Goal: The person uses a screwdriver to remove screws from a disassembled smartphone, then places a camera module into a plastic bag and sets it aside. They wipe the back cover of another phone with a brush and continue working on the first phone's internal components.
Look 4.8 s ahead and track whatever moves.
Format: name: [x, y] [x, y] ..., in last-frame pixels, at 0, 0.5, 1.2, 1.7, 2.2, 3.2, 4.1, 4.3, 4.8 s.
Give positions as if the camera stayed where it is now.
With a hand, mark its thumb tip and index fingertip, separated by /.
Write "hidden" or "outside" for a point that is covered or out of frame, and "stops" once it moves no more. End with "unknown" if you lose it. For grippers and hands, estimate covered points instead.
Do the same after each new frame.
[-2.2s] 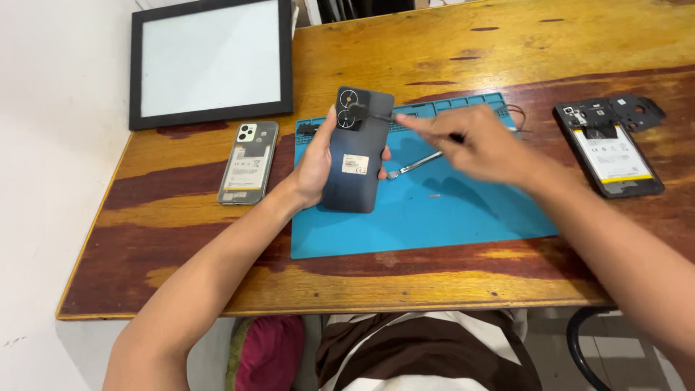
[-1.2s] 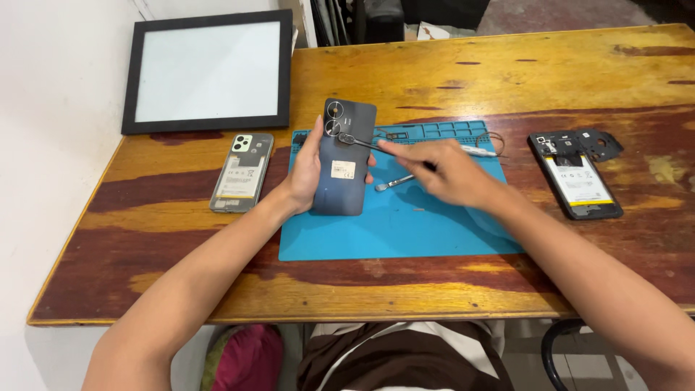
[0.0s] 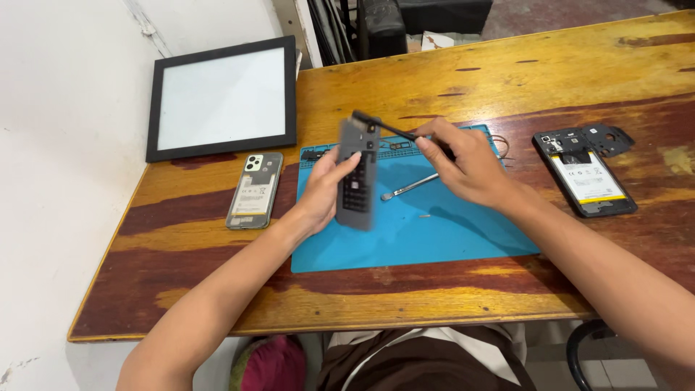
dark phone back cover: [357, 174] [348, 180] [350, 179] [352, 178] [352, 180] [353, 180] [355, 181] [348, 182] [270, 142]
black toothbrush: [402, 133] [394, 155] [414, 147] [411, 147] [405, 164] [395, 186] [396, 147] [445, 98] [561, 102]
left hand: [356, 154]/[366, 145] [336, 144]/[380, 159] [326, 139]/[376, 149] [326, 139]/[376, 154] [317, 138]/[378, 157] [309, 138]/[374, 151] [322, 140]/[380, 156] [351, 156]/[362, 158] [283, 121]/[258, 120]
right hand: [420, 142]/[420, 138] [409, 161]/[415, 164] [426, 157]/[427, 152] [423, 155]/[432, 152] [416, 173]/[433, 173] [393, 193]/[405, 191] [403, 157]/[415, 159] [454, 107]/[472, 119] [542, 151]/[580, 135]

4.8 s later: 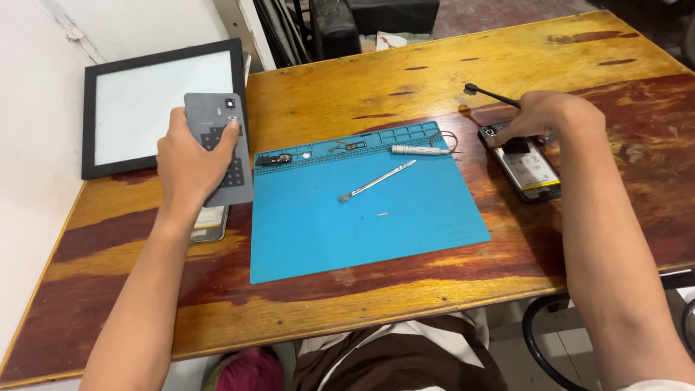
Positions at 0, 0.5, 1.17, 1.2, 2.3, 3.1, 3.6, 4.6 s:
dark phone back cover: [220, 149] [248, 178] [263, 205] [263, 204] [268, 205] [222, 243] stops
opened black phone with exposed battery: [523, 163] [518, 166] [507, 170] [507, 170] [503, 163] [470, 158] [413, 158] [254, 155]
black toothbrush: [507, 101] [493, 110] [472, 109] [472, 110] [461, 100] [415, 69] [439, 58] [384, 143]
small silver-handled brush: [378, 180] [378, 180] [378, 180] [378, 180] [378, 180] [394, 174] [367, 173] [367, 173]
left hand: [234, 126]/[207, 125] [277, 179]/[233, 156] [285, 216]/[248, 173] [286, 217]/[249, 172] [290, 217]/[253, 176] [368, 256]/[388, 219] [351, 209]/[345, 167] [241, 130]/[263, 160]
right hand: [493, 148]/[526, 132] [482, 160]/[504, 135] [468, 163]/[497, 120] [467, 164]/[496, 120] [467, 164]/[481, 116] [414, 154]/[440, 98] [377, 143]/[421, 98] [381, 169]/[408, 145]

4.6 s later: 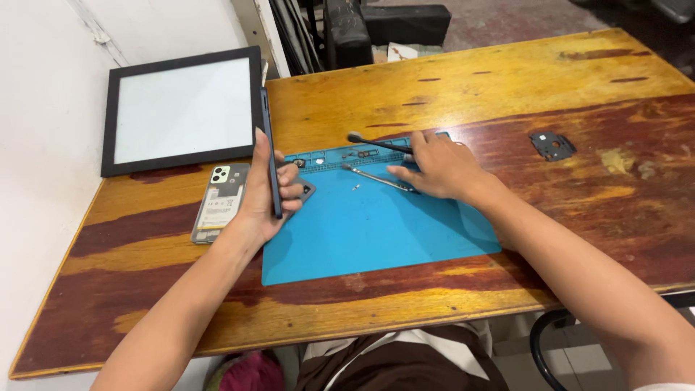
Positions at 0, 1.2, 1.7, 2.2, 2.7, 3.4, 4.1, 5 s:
opened black phone with exposed battery: [270, 154] [285, 158] [297, 164] [286, 157] [289, 155] [278, 156] [285, 158] [311, 181]
small silver-handled brush: [377, 178] [393, 174] [377, 201] [372, 208] [390, 187] [353, 220] [362, 249] [377, 217]
tiny pale strip: [355, 187] [355, 187] [355, 187] [355, 187] [355, 187] [355, 187] [347, 263] [351, 261]
left hand: [258, 132]/[277, 160] [296, 150]/[295, 152] [310, 158]/[309, 161] [297, 148]/[291, 159] [302, 156]/[292, 161] [288, 154]/[278, 163] [298, 163]/[289, 164] [330, 205]/[308, 166]
right hand: [391, 172]/[417, 148] [410, 177]/[391, 163] [394, 203]/[366, 196] [400, 212]/[364, 206] [418, 190]/[381, 181] [397, 225]/[346, 214] [405, 241]/[357, 250] [390, 220]/[361, 220]

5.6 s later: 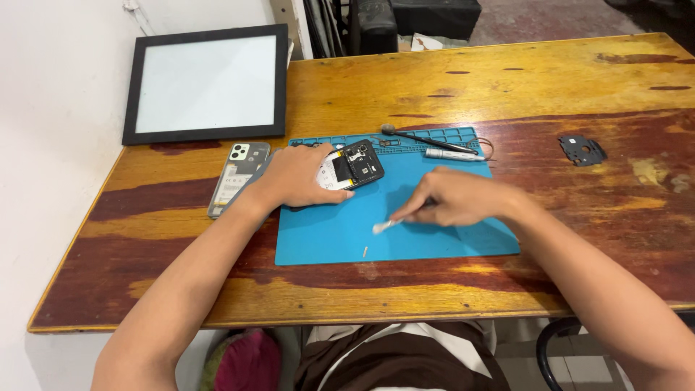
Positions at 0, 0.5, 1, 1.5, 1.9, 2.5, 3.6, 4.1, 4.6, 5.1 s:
opened black phone with exposed battery: [332, 172] [332, 172] [332, 172] [332, 174] [334, 174] [289, 129] stops
black toothbrush: [429, 141] [429, 141] [429, 141] [429, 141] [429, 141] [395, 157] [374, 174] [380, 175] [357, 186] [364, 195]
small silver-handled brush: [400, 218] [401, 213] [401, 206] [420, 170] [461, 141] [419, 153] [395, 182] [403, 173] [381, 190] [393, 192]
left hand: [349, 200]/[328, 155] [349, 200]/[329, 156] [349, 200]/[327, 158] [349, 199]/[328, 157] [350, 200]/[329, 154] [291, 117]/[294, 140] stops
right hand: [413, 223]/[391, 221] [415, 218]/[387, 211] [410, 213]/[385, 208] [439, 176]/[438, 176] [455, 151]/[455, 142] [425, 164]/[409, 147] [399, 190]/[374, 164] [401, 183]/[382, 168] [380, 199]/[358, 182] [386, 205]/[366, 196]

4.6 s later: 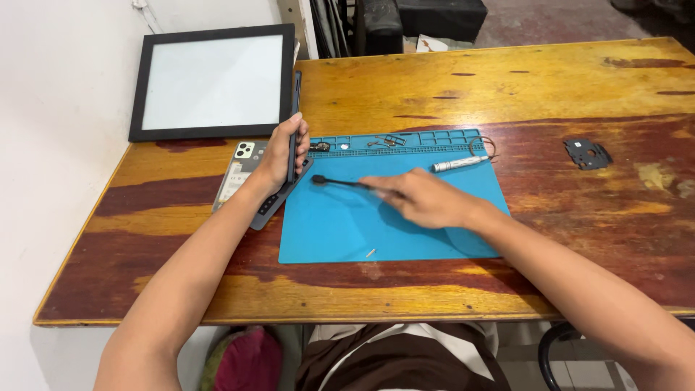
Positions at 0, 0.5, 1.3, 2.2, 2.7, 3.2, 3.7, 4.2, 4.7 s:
black toothbrush: [362, 186] [368, 195] [396, 183] [411, 202] [424, 215] [438, 235] [437, 199] [478, 158] [419, 156]
small silver-handled brush: [386, 190] [398, 192] [424, 166] [436, 177] [439, 181] [442, 186] [458, 157] [505, 128] [431, 144]
right hand: [384, 198]/[362, 182] [390, 204]/[370, 196] [421, 186]/[399, 181] [437, 198]/[418, 205] [443, 205]/[424, 208] [452, 219]/[447, 222] [459, 189]/[466, 197] [495, 152]/[506, 159] [429, 153]/[438, 158]

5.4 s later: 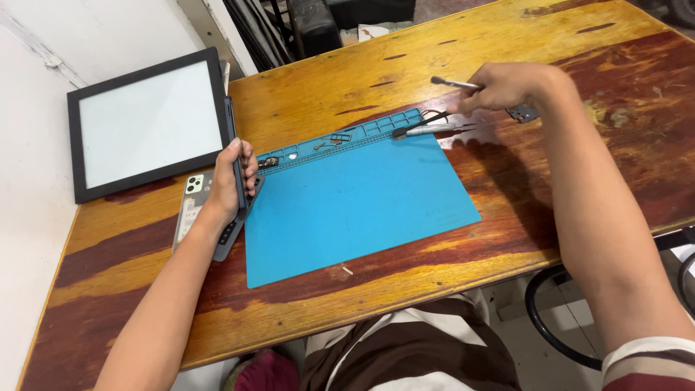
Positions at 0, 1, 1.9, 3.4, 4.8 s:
opened black phone with exposed battery: [236, 152] [232, 156] [227, 153] [284, 182] [284, 180]
black toothbrush: [434, 118] [431, 123] [458, 120] [443, 156] [442, 180]
small silver-handled brush: [460, 85] [447, 104] [478, 87] [454, 113] [433, 133]
silver cylindrical tool with wires: [431, 128] [446, 127] [457, 108] stops
left hand: [235, 137]/[247, 158] [231, 138]/[244, 158] [227, 138]/[239, 157] [306, 199]/[273, 172] [304, 199]/[273, 172]
right hand: [452, 114]/[466, 111] [435, 109]/[452, 111] [472, 100]/[486, 105] [457, 137]/[468, 137] [445, 156]/[466, 152]

